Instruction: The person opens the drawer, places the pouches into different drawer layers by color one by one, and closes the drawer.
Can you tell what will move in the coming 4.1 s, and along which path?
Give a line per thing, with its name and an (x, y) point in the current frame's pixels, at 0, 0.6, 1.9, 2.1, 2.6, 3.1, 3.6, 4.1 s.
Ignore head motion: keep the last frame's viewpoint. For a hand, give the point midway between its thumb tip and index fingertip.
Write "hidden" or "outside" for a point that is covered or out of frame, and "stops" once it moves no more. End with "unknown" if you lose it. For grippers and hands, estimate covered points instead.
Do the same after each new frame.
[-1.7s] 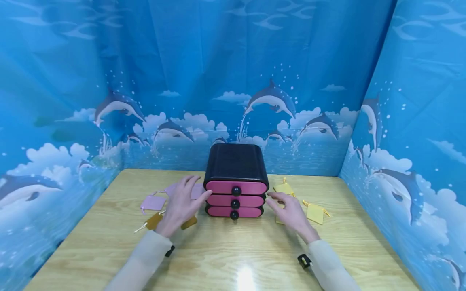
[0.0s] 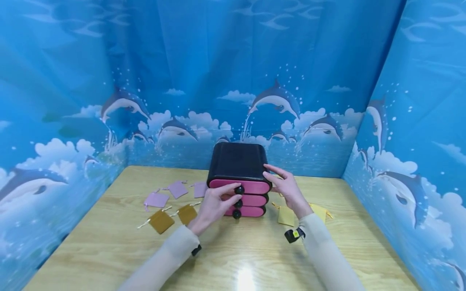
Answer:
pink drawer with black knob: (239, 187) (239, 188) (240, 196) stops
left hand: (241, 191) (241, 193) (240, 210) (239, 213) (239, 215) (237, 213) (223, 208) (206, 199)

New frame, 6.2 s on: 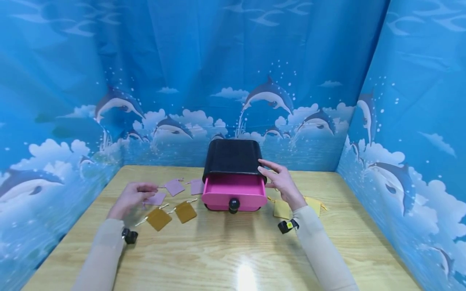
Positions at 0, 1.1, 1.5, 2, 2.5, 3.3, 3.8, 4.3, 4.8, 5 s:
lilac drawstring pouch: (155, 198) (154, 198) (154, 199) (153, 195) (151, 193) (161, 176) (175, 174) (184, 174) (189, 171) (193, 172)
left hand: (154, 191) (144, 202) (143, 202) (145, 198) (143, 189) (153, 170) (169, 168) (177, 166) (182, 163) (186, 163)

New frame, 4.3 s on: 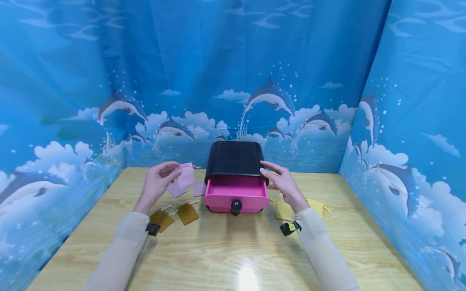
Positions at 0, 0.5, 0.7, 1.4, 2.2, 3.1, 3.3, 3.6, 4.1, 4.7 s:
lilac drawstring pouch: (186, 175) (191, 173) (195, 173) (213, 179) (223, 186) (224, 189) stops
left hand: (179, 168) (184, 165) (188, 164) (207, 170) (218, 179) (219, 179) (217, 178) (212, 176) (202, 172) (192, 174)

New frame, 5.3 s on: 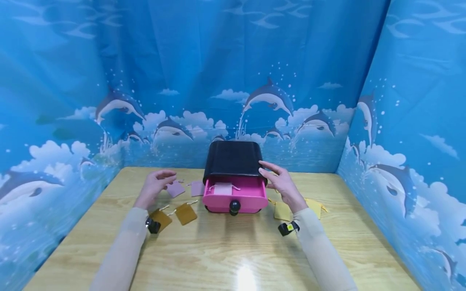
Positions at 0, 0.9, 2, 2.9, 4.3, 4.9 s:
lilac drawstring pouch: (175, 189) (176, 189) (176, 196) (177, 183) (191, 172) (193, 174)
left hand: (174, 175) (171, 183) (170, 192) (172, 173) (182, 162) (186, 163)

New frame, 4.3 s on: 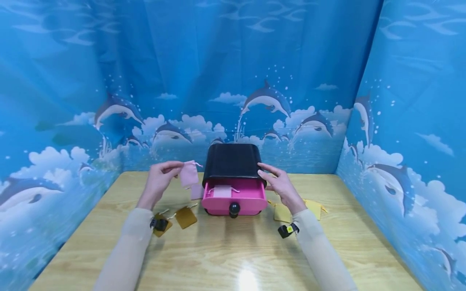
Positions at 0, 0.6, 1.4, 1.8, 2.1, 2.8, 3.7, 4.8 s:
lilac drawstring pouch: (189, 175) (192, 176) (194, 169) (197, 168) (203, 170) (217, 179) (228, 186) (234, 190)
left hand: (181, 165) (185, 166) (185, 162) (187, 160) (192, 162) (208, 170) (222, 177) (229, 182)

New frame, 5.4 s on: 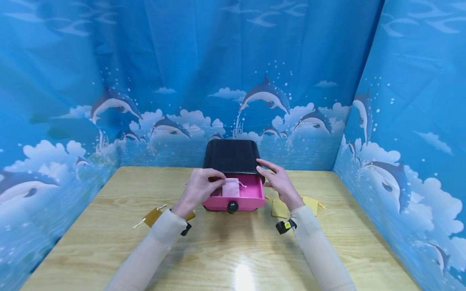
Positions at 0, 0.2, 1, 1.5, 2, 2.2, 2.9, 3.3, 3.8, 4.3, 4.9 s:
left hand: (225, 180) (225, 179) (217, 169) (210, 164) (202, 162) (200, 163) (195, 171) (193, 178) (193, 182) (192, 186) (189, 191)

